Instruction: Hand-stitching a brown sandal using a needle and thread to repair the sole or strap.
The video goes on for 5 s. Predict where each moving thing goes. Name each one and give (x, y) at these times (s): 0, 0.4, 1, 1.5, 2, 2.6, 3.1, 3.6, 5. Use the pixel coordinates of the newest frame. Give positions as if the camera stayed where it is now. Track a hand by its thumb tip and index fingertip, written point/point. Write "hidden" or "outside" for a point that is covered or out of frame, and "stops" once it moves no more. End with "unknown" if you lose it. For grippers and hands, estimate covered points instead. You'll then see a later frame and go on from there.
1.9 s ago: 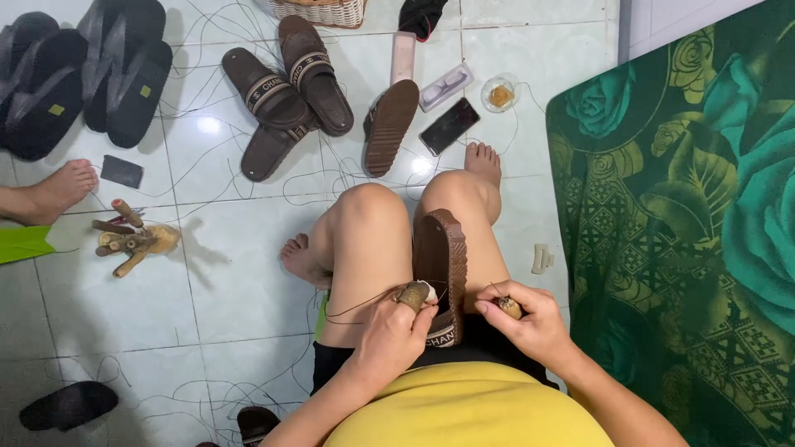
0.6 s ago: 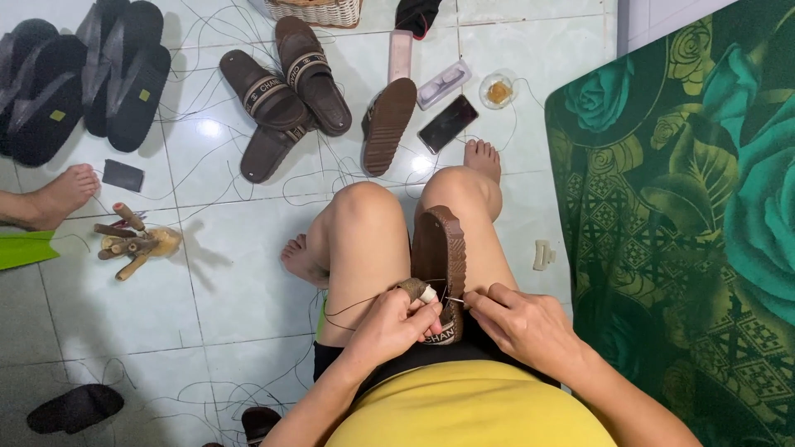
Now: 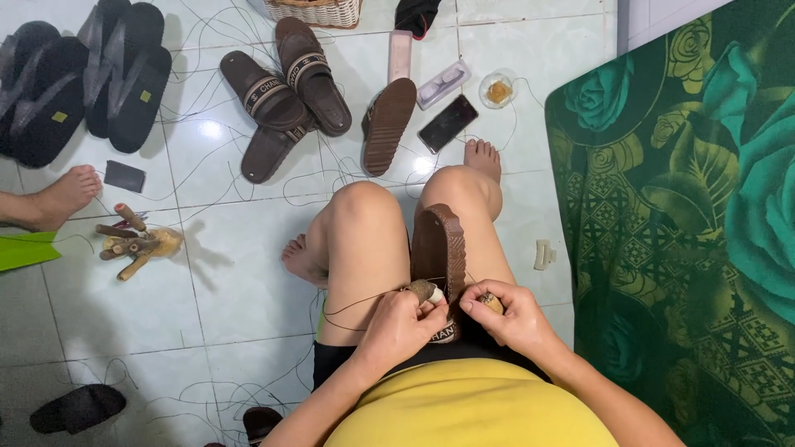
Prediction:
wooden-handled stitching awl: (489, 302) (483, 298) (482, 301) (486, 300) (496, 302) (489, 304) (490, 309) hidden (520, 289)
long dark sewing thread: (355, 304) (359, 303) (360, 302) (361, 302) (356, 304) (354, 305) (354, 306) (504, 272) (342, 284)
left hand: (442, 306)/(419, 319) (450, 308)/(426, 326) (451, 310)/(433, 324) (453, 313)/(443, 317) (436, 312)/(436, 318) (436, 310)/(434, 319) (433, 300)/(432, 310) (425, 284)/(425, 286) (444, 308)/(443, 304)
right hand: (465, 302)/(466, 310) (458, 296)/(458, 304) (456, 298)/(455, 306) (459, 299)/(461, 307) (471, 302)/(473, 305) (470, 305)/(470, 303) (483, 311)/(475, 300) unknown

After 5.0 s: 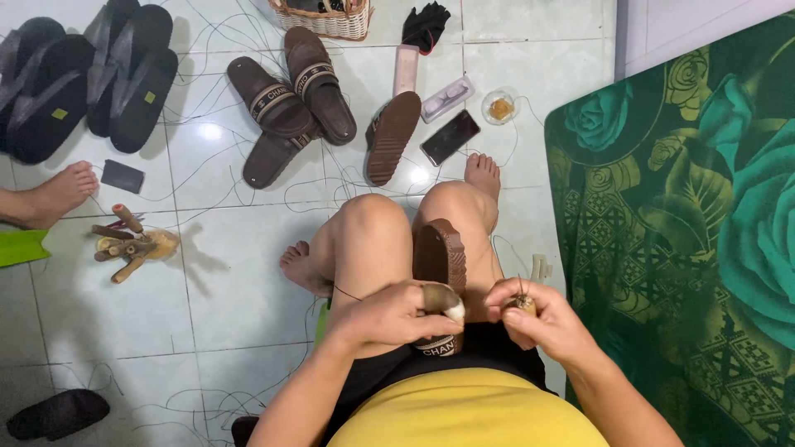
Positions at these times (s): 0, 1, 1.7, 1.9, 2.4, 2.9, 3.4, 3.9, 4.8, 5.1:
wooden-handled stitching awl: (523, 304) (493, 302) (487, 289) (486, 288) (490, 295) (490, 294) (534, 313) (492, 324) (515, 300) (523, 292)
long dark sewing thread: (348, 294) (327, 256) (330, 249) (330, 248) (348, 267) (351, 275) (353, 269) (361, 281) (485, 290) (351, 294)
left hand: (451, 321)/(449, 317) (445, 271)/(441, 229) (456, 263)/(423, 250) (457, 258)/(424, 250) (428, 309)/(418, 318) (438, 291)/(439, 282) (429, 278)/(434, 273) (454, 310)/(432, 320) (418, 296)/(423, 289) (411, 303)/(417, 303)
right hand: (502, 312)/(489, 298) (485, 309)/(462, 283) (486, 291)/(459, 280) (481, 291)/(458, 278) (487, 296)/(461, 284) (491, 294)/(458, 282) (531, 322)/(506, 291) (462, 324)/(468, 321) (753, 218)/(721, 199) (538, 276)/(541, 238)

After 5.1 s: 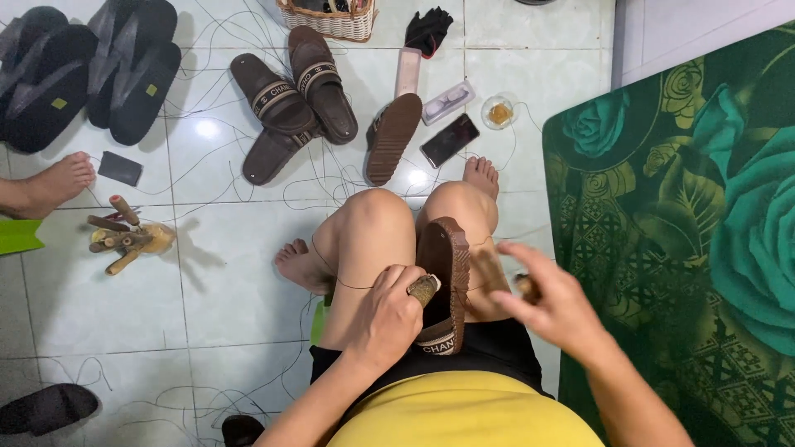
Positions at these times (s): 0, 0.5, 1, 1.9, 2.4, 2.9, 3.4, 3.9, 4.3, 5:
wooden-handled stitching awl: (524, 287) (496, 292) (503, 295) (496, 296) (494, 299) (468, 293) (459, 303) (460, 299) (490, 300) (495, 301)
long dark sewing thread: (354, 286) (343, 265) (352, 220) (329, 250) (427, 277) (336, 247) (356, 276) (351, 276) (406, 288) (343, 279)
left hand: (413, 297)/(418, 297) (419, 232)/(420, 241) (442, 240)/(445, 241) (440, 264)/(429, 227) (452, 257)/(431, 232) (444, 263)/(435, 232) (421, 315)/(422, 315) (427, 302)/(420, 285) (413, 287)/(405, 282) (406, 294)/(398, 283)
right hand: (540, 271)/(543, 235) (463, 291)/(463, 289) (471, 301)/(466, 298) (486, 300)/(460, 274) (497, 303)/(459, 273) (478, 292)/(450, 269) (478, 299)/(454, 277) (480, 293)/(459, 274) (517, 291)/(503, 256) (520, 351)/(514, 337)

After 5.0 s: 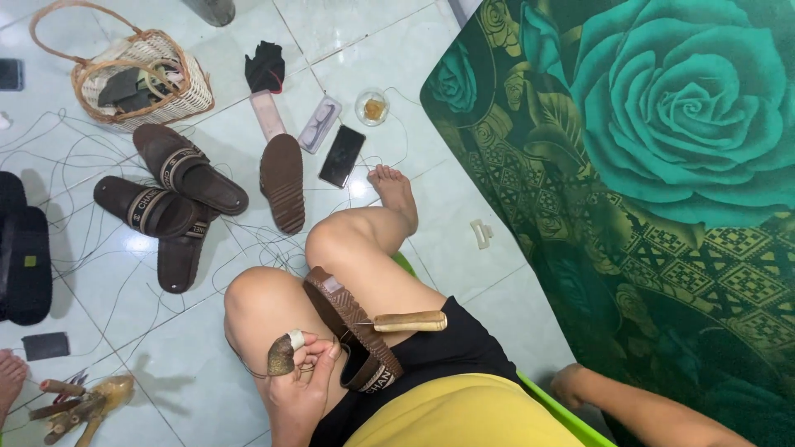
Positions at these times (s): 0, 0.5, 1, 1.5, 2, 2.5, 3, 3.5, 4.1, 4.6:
wooden-handled stitching awl: (407, 322) (407, 322) (388, 324) (394, 323) (420, 334) (388, 364) (392, 348) (609, 157) (390, 300) (391, 298)
long dark sewing thread: (261, 374) (252, 379) (256, 377) (257, 372) (268, 366) (273, 369) (270, 370) (395, 293) (262, 353) (237, 303)
left hand: (333, 351)/(322, 344) (328, 352)/(307, 339) (332, 341)/(320, 334) (345, 346)/(330, 332) (332, 355)/(328, 357) (357, 354)/(351, 370) (345, 351)/(353, 372) (323, 349)/(322, 335) (343, 346)/(338, 349) (275, 225)/(290, 232)
right hand: (497, 317)/(488, 306) (463, 231)/(454, 215) (402, 329)/(356, 323) (400, 330)/(361, 325) (410, 357)/(393, 330) (368, 377)/(369, 371) (388, 356)/(379, 345) (584, 129)/(589, 122) (376, 316)/(371, 311) (369, 323)/(370, 319)

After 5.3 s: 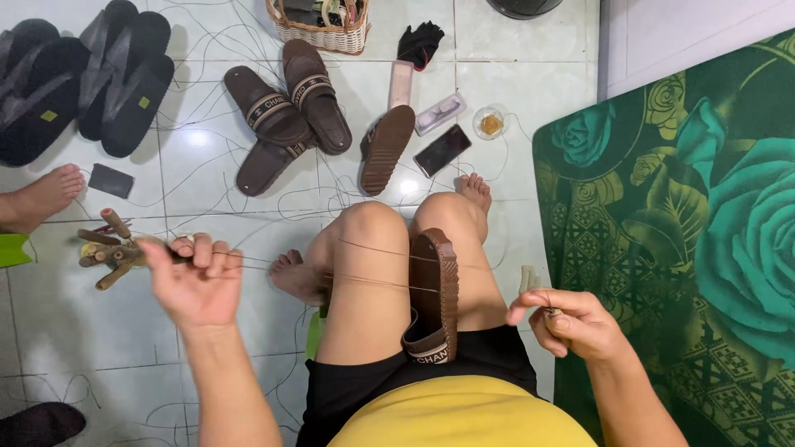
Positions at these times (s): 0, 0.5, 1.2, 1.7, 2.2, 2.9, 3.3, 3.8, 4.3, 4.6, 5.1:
wooden-handled stitching awl: (551, 313) (488, 306) (486, 292) (482, 289) (482, 292) (524, 312) (486, 313) (468, 310) (483, 295) (491, 285) (484, 278)
long dark sewing thread: (360, 276) (417, 289) (414, 281) (343, 270) (342, 278) (355, 276) (358, 281) (355, 281) (498, 278) (347, 276) (345, 256)
left hand: (155, 243)/(195, 255) (410, 266)/(400, 241) (451, 263)/(424, 240) (433, 301)/(406, 306) (432, 282)/(431, 284) (425, 289)/(426, 280) (444, 304)/(426, 311) (429, 297)/(425, 312) (412, 285)/(412, 276) (417, 297)/(418, 299) (429, 192)/(430, 201)
right hand: (542, 319)/(516, 293) (476, 308)/(456, 282) (499, 299)/(454, 278) (473, 292)/(456, 284) (481, 295)/(453, 281) (512, 321)/(493, 294) (460, 317)/(464, 313) (464, 318)/(466, 313) (616, 243)/(613, 204) (475, 300)/(475, 254) (459, 290)/(459, 289)

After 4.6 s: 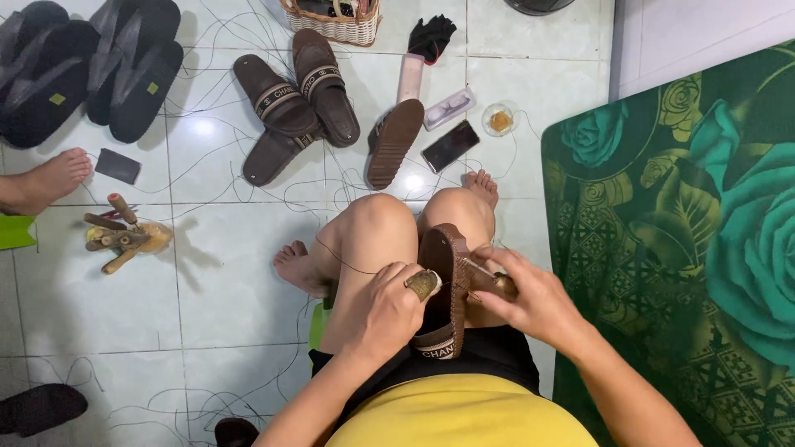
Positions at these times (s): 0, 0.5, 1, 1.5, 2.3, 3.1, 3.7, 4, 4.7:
wooden-handled stitching awl: (499, 283) (492, 276) (511, 288) (529, 296) (500, 292) (491, 279) (492, 282) (496, 286) (501, 300)
long dark sewing thread: (355, 268) (354, 247) (368, 235) (363, 276) (428, 276) (340, 262) (348, 269) (350, 266) (373, 277)
left hand: (425, 292)/(426, 294) (442, 187)/(441, 196) (450, 280)/(447, 281) (196, 240)/(200, 246) (461, 255)/(440, 239) (445, 276)/(425, 270) (444, 274)/(441, 274) (440, 285)/(439, 268) (441, 301)/(441, 296)
right hand: (482, 297)/(484, 251) (467, 286)/(466, 285) (483, 299)/(478, 294) (508, 292)/(498, 264) (512, 305)/(469, 269) (480, 282)/(462, 270) (487, 285)/(466, 272) (500, 292)/(468, 274) (476, 301)/(478, 292)

